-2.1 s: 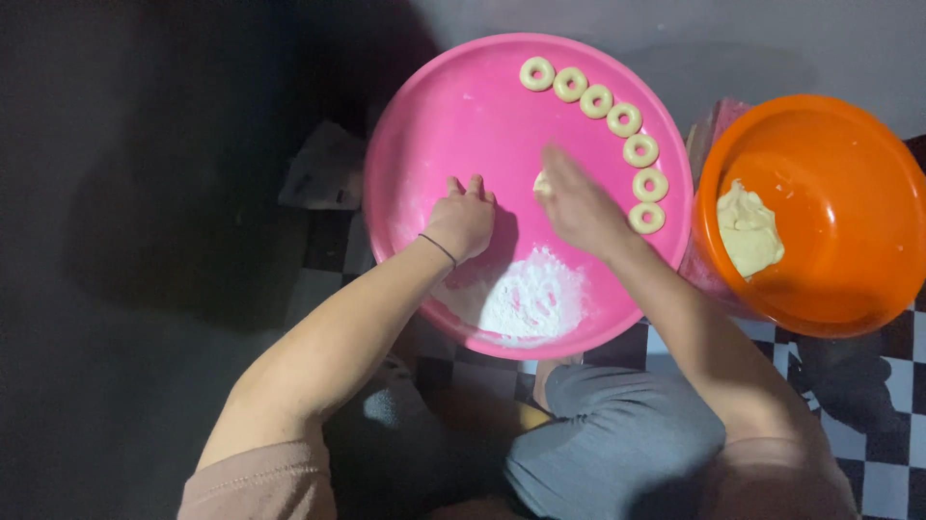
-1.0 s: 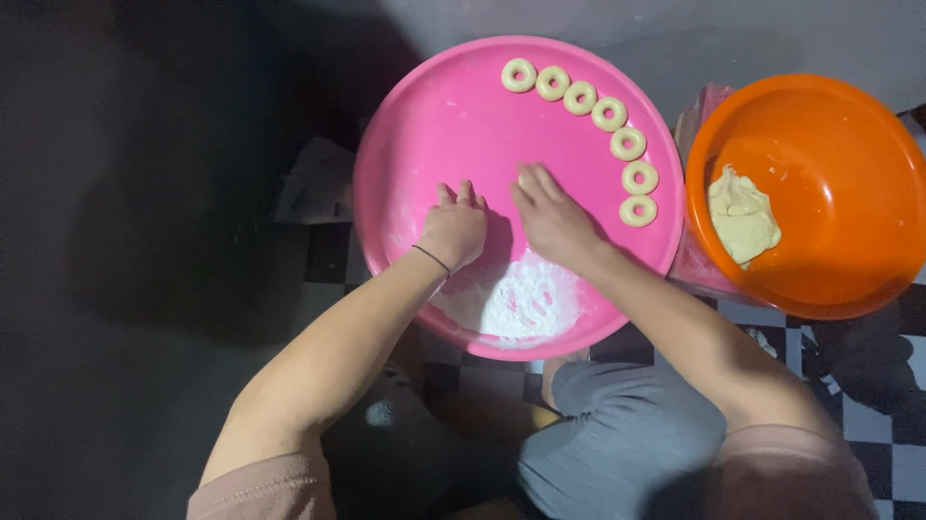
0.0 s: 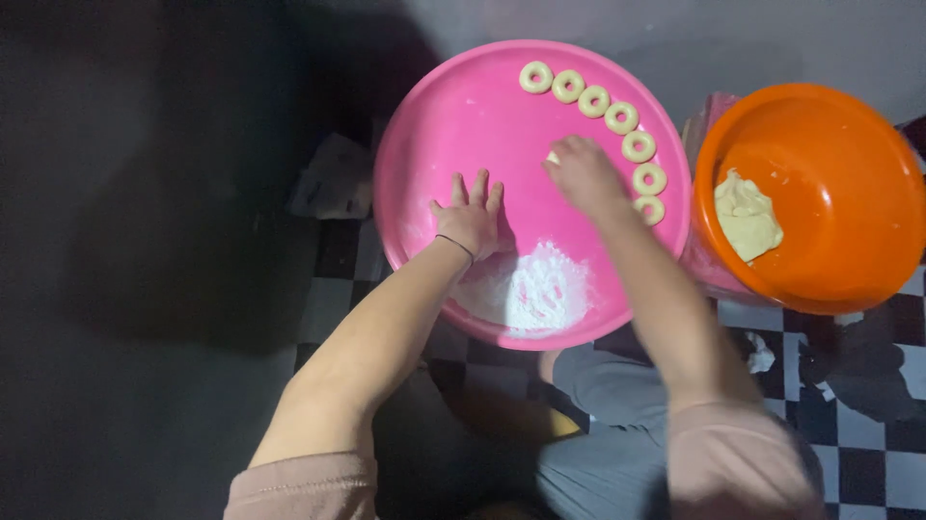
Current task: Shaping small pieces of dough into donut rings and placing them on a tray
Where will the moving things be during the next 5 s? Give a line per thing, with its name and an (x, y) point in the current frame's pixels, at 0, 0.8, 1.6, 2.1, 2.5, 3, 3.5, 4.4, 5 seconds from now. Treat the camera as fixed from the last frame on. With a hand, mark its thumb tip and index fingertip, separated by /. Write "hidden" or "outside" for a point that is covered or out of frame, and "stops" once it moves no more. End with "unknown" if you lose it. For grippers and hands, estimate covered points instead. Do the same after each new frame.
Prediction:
small piece of pale dough: (554, 157) hidden (547, 183) (545, 183) (553, 204) (545, 220) (547, 185) (545, 179) (563, 147)
left hand: (509, 246)/(497, 187) (495, 242)/(490, 186) (493, 238)/(503, 163) (506, 233)/(510, 147) (503, 216)/(508, 146) stops
right hand: (547, 174)/(549, 159) (521, 212)/(511, 185) (534, 185)/(540, 164) (532, 183)/(545, 151) (546, 206)/(547, 190) (540, 222)/(536, 212) (554, 172)/(561, 146) (546, 168)/(563, 136) (548, 178)/(567, 139)

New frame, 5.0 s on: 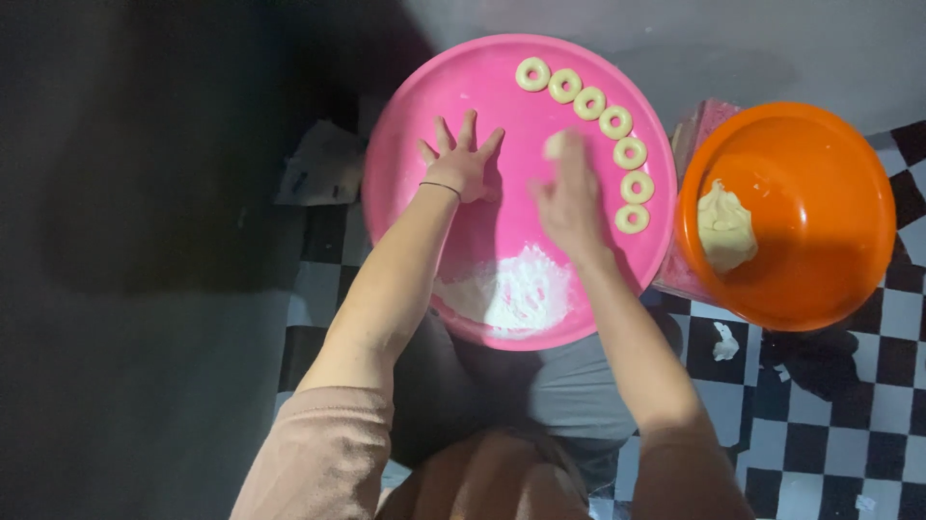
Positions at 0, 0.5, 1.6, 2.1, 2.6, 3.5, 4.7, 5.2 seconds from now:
small piece of pale dough: (557, 146) hidden (542, 175) (542, 175) (566, 165) (549, 154) (535, 175) hidden
right hand: (540, 177)/(562, 138) (514, 192)/(518, 159) (561, 184)/(565, 151) (567, 234)/(561, 200) (546, 186)/(553, 151) (538, 172)/(544, 137) (536, 168)/(544, 141) (543, 174)/(550, 167)

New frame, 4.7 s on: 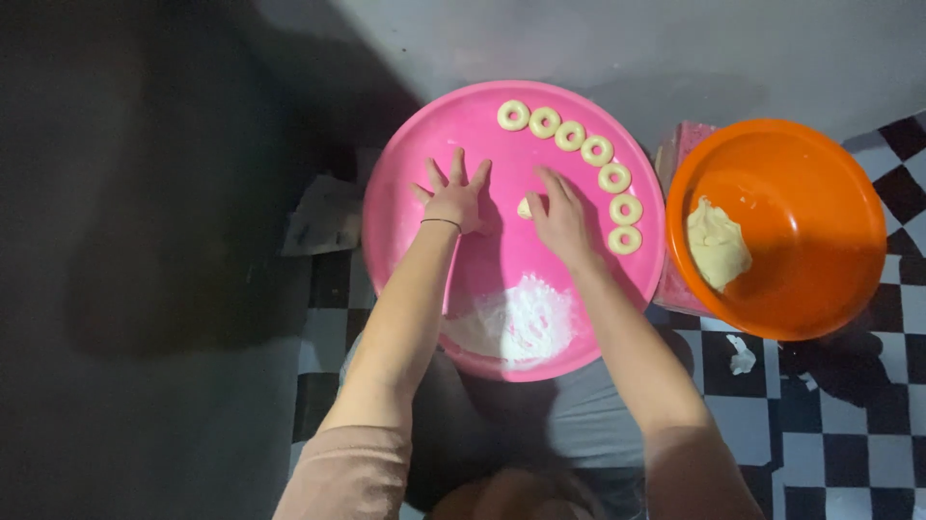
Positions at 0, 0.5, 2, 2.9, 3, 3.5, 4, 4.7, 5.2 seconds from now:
small piece of pale dough: (527, 208) hidden hidden (547, 215) (548, 220) (537, 235) (554, 244) (545, 261) (517, 300)
left hand: (492, 232)/(486, 164) (484, 233)/(488, 163) (492, 226)/(484, 165) (564, 234)/(568, 191) (565, 236)/(568, 184) (544, 179)/(574, 148) (482, 173)/(556, 148) (489, 185)/(561, 154) (454, 180)/(543, 139)
right hand: (526, 201)/(532, 176) (535, 206)/(541, 199) (520, 213)/(519, 197) (576, 198)/(550, 196) (577, 200)/(561, 188) (542, 249)/(563, 192) (523, 252)/(525, 189) (502, 257)/(549, 176) (495, 312)/(506, 254)

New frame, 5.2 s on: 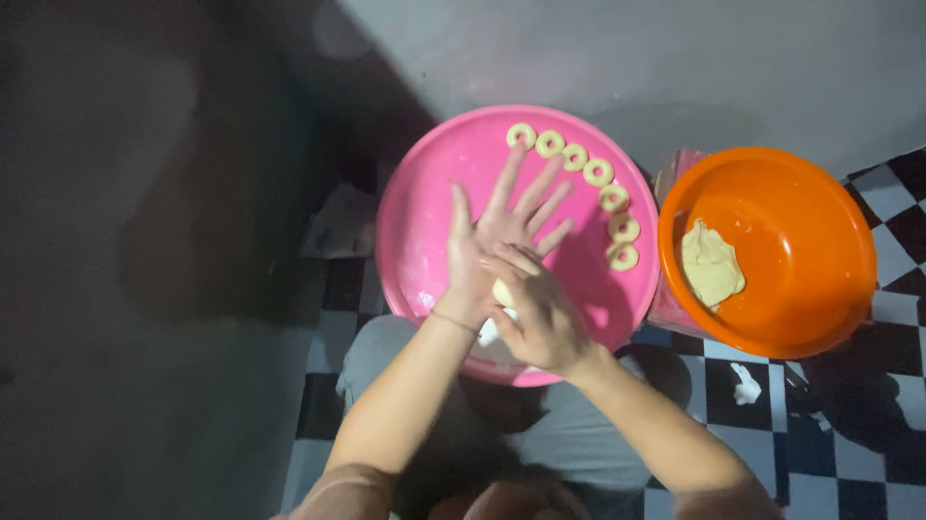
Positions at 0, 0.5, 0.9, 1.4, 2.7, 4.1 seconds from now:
small piece of pale dough: (505, 292) (545, 265) (536, 264) (520, 264) hidden (493, 277)
left hand: (454, 181)/(535, 149) (476, 190)/(550, 161) (487, 190)/(559, 168) (464, 180)/(534, 150) (464, 172)/(556, 150) (450, 177)/(531, 147)
right hand: (484, 302)/(496, 248) (521, 263)/(530, 219) (499, 273)/(519, 220) (485, 275)/(499, 221) (445, 290)/(432, 228) (473, 285)/(471, 223)

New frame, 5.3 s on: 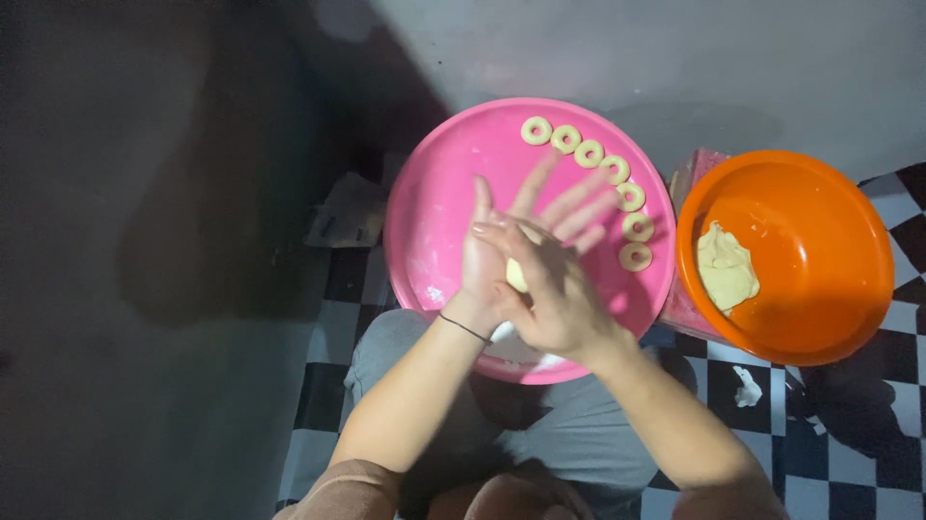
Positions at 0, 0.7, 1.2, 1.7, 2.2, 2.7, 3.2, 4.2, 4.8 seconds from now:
small piece of pale dough: (518, 272) (523, 267) (554, 266) (521, 274) (541, 257) (538, 247) (521, 259) (522, 259) (514, 274)
left hand: (473, 160)/(570, 138) (465, 167)/(551, 143) (501, 182)/(585, 162) (455, 175)/(541, 141) (483, 178)/(570, 152) (466, 169)/(549, 142) (460, 181)/(541, 143) (456, 176)/(538, 144) (460, 175)/(533, 140)
right hand: (486, 277)/(507, 212) (486, 272)/(513, 206) (514, 249)/(553, 183) (484, 284)/(505, 224) (510, 252)/(538, 184) (500, 263)/(520, 204) (494, 263)/(515, 201) (487, 268)/(521, 195) (481, 282)/(510, 211)

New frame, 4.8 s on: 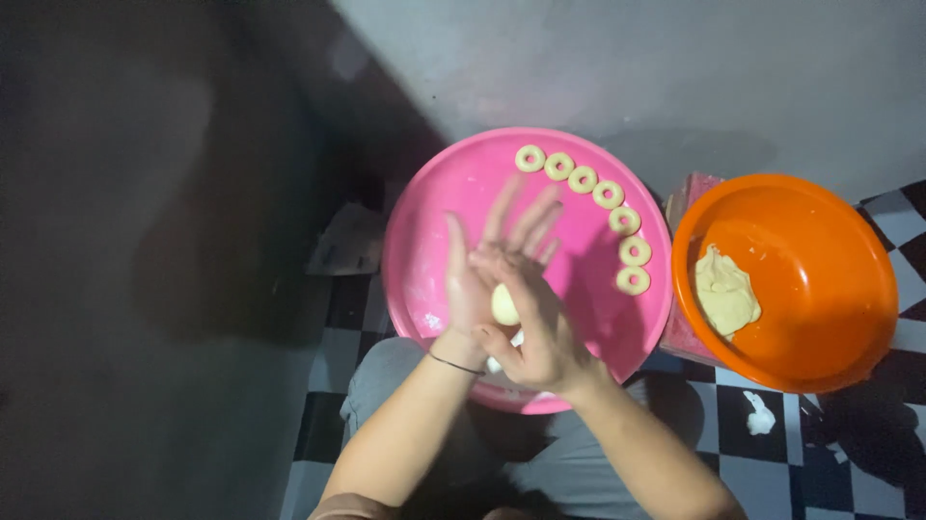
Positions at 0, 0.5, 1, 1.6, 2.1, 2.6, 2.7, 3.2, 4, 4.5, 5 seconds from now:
small piece of pale dough: (505, 303) (554, 273) (518, 299) (523, 303) (533, 299) (526, 298) (526, 298) (532, 301) (514, 286) stops
left hand: (450, 206)/(521, 171) (468, 218)/(539, 188) (463, 206)/(544, 181) (475, 209)/(566, 184) (457, 213)/(549, 174) (451, 212)/(541, 170) (453, 212)/(544, 172) (467, 215)/(552, 177) (441, 202)/(524, 162) (458, 205)/(534, 171) (459, 228)/(535, 186)
right hand: (472, 313)/(498, 242) (524, 267)/(562, 200) (486, 308)/(507, 245) (494, 304)/(515, 238) (535, 342)/(537, 292) (540, 342)/(528, 297) (538, 344)/(526, 296) (561, 333)/(536, 304) (544, 382)/(558, 382) (551, 325)/(546, 286) (586, 326)/(554, 289)

